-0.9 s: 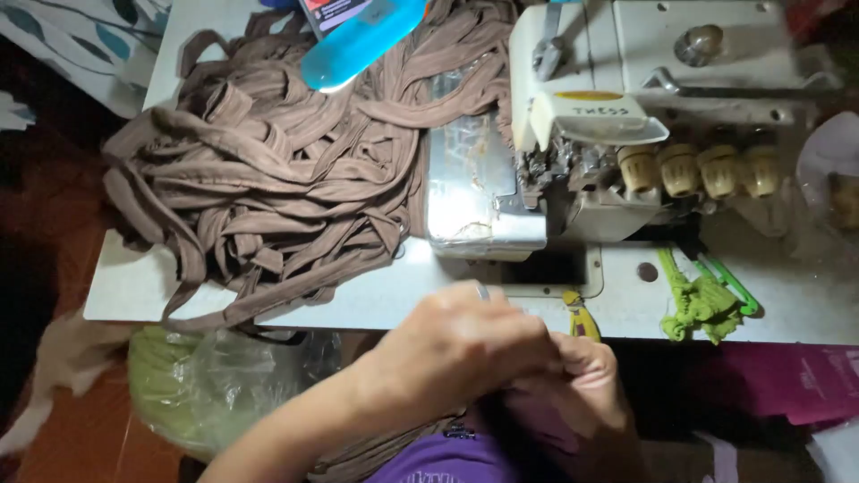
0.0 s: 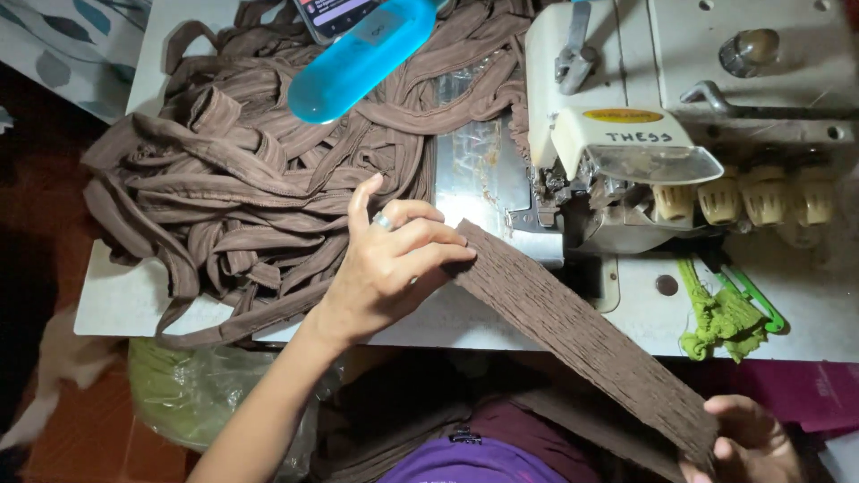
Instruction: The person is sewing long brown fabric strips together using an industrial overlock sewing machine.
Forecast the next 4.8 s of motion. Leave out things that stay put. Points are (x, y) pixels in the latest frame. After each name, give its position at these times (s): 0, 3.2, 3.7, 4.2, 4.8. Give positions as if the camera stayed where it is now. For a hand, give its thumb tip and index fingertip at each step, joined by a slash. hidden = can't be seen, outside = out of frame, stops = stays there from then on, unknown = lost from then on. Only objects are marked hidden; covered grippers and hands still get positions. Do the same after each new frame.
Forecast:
brown fabric strip: (584, 342) (537, 327) (539, 312) (536, 302) (545, 274)
left hand: (457, 253)/(469, 252) (542, 312)/(532, 241) (538, 310)/(535, 244) (538, 309)/(535, 244) (506, 315)/(550, 261)

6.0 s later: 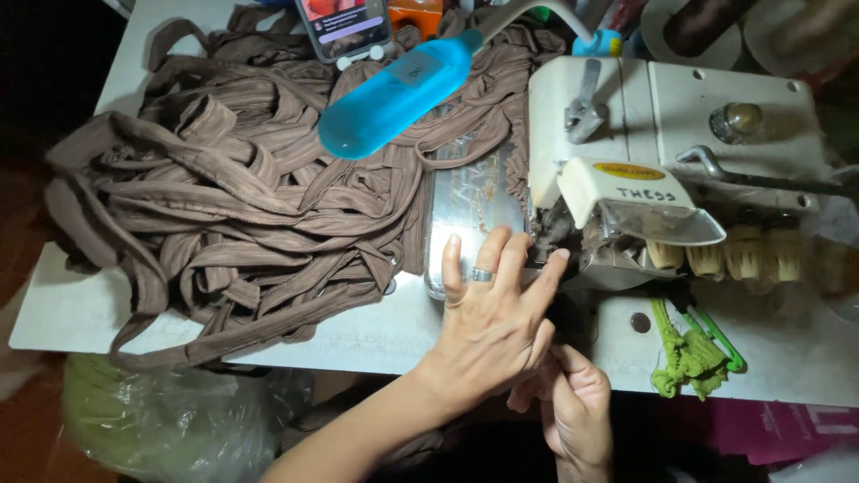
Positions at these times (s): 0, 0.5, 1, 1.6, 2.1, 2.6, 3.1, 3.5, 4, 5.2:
brown fabric strip: hidden hidden (338, 411) (324, 436) (316, 422) (368, 461) (436, 424) (500, 446) (539, 362) (541, 359)
left hand: (544, 321)/(557, 255) (313, 400)/(294, 415) (309, 418)/(303, 420) (294, 451)/(292, 435) (258, 450)/(258, 449) (331, 473)/(331, 458) (329, 399)/(305, 387) (520, 440)/(543, 424) (546, 293)/(546, 290) (494, 251)/(521, 256)
right hand: (545, 354)/(530, 367) (474, 429)/(460, 422) (400, 442)/(391, 431) (355, 423)/(356, 419) (371, 410)/(370, 386) (398, 473)/(411, 461) (555, 463)/(553, 432) (502, 466)/(497, 408) (520, 424)/(507, 417) (557, 440)/(532, 411)

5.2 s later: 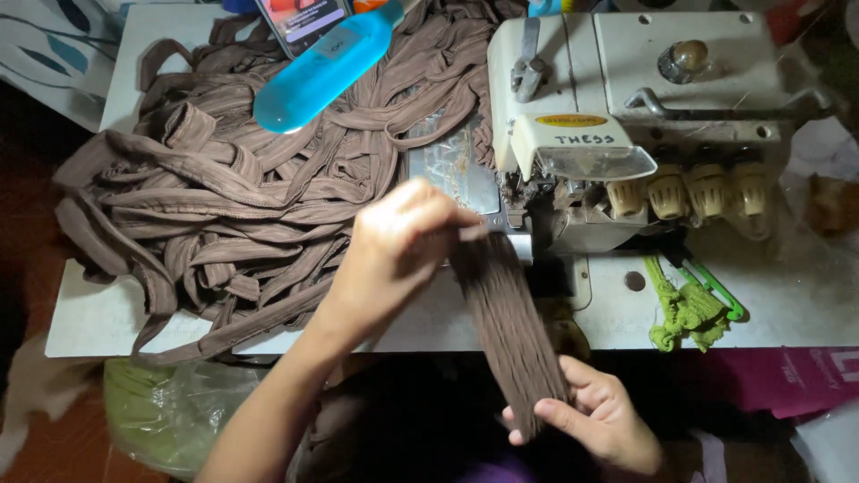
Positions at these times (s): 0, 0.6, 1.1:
brown fabric strip: (510, 329) (552, 316) (558, 328)
left hand: (449, 227)/(473, 228) (446, 286)/(447, 228) (423, 241)/(438, 243)
right hand: (538, 407)/(515, 382) (672, 428)/(667, 399) (692, 421)/(684, 395)

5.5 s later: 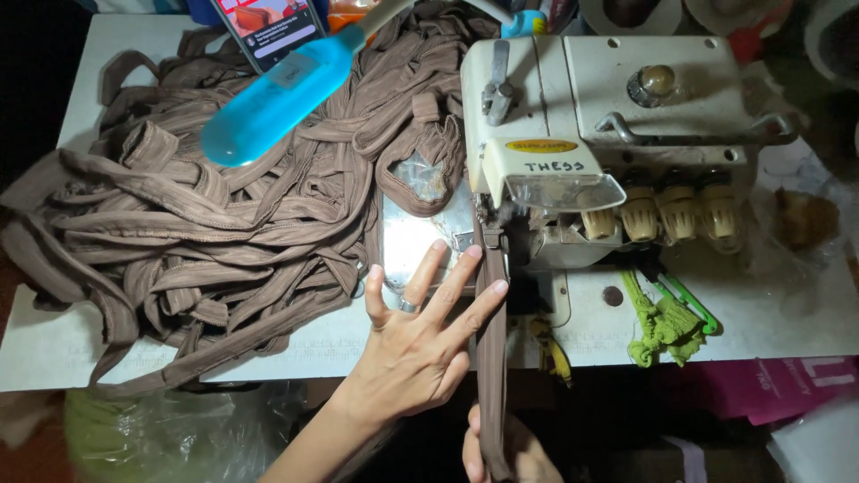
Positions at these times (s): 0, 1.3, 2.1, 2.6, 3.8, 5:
brown fabric strip: (493, 335) (482, 233) (368, 142) hidden hidden hidden
brown fabric strip: hidden hidden hidden hidden (300, 435) (476, 456)
left hand: (456, 346)/(502, 283) (469, 309)/(495, 253) (315, 56)/(322, 65) (95, 276)/(89, 243) (301, 442)/(301, 442) (453, 460)/(447, 464)
right hand: (490, 449)/(475, 427) (503, 339)/(485, 335) (483, 390)/(468, 382) (454, 409)/(441, 401) (314, 462)/(302, 437) (452, 472)/(446, 384)

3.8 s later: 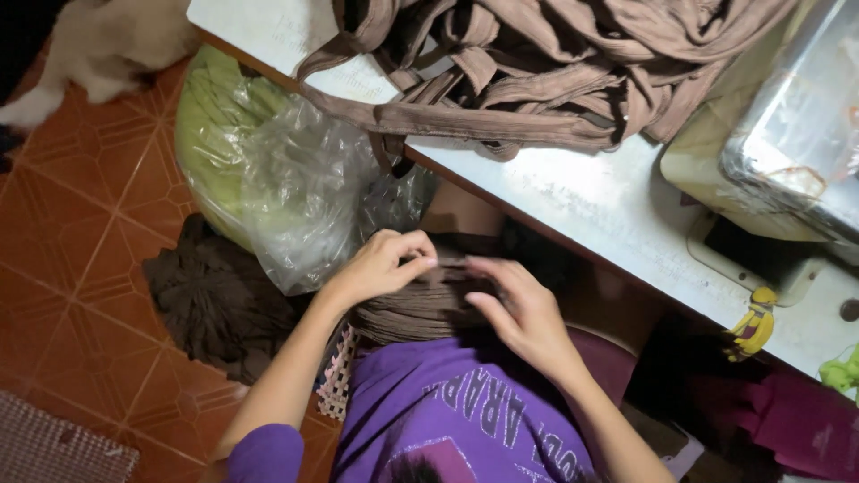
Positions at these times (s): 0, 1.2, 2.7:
brown fabric strip: (451, 262) (736, 403) (764, 291)
left hand: (438, 267)/(434, 265) (778, 409)/(770, 410) (786, 184)/(855, 150)
right hand: (471, 296)/(466, 267) (649, 391)/(687, 310) (734, 419)/(726, 393)

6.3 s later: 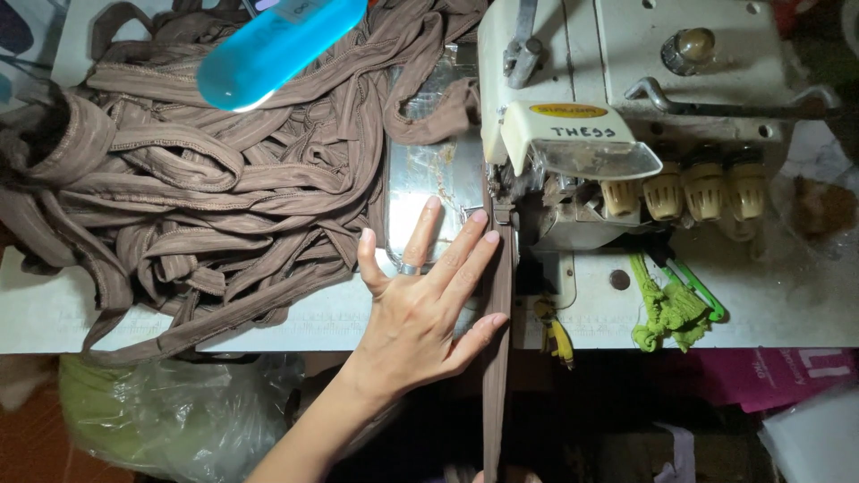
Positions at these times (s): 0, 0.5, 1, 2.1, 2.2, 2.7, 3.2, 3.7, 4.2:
brown fabric strip: (429, 114) (429, 114) (429, 114) (429, 114) (429, 114) (429, 114) (416, 136) (174, 79) hidden
brown fabric strip: (498, 335) (504, 318) (503, 307) (507, 263) (505, 255) (504, 216) (463, 191) (463, 191) hidden
left hand: (505, 312)/(492, 235) (516, 324)/(498, 237) (503, 313)/(500, 240) (493, 322)/(506, 270) (480, 312)/(504, 267) (498, 296)/(517, 232) (450, 168)/(423, 113) outside (296, 397)/(293, 386)

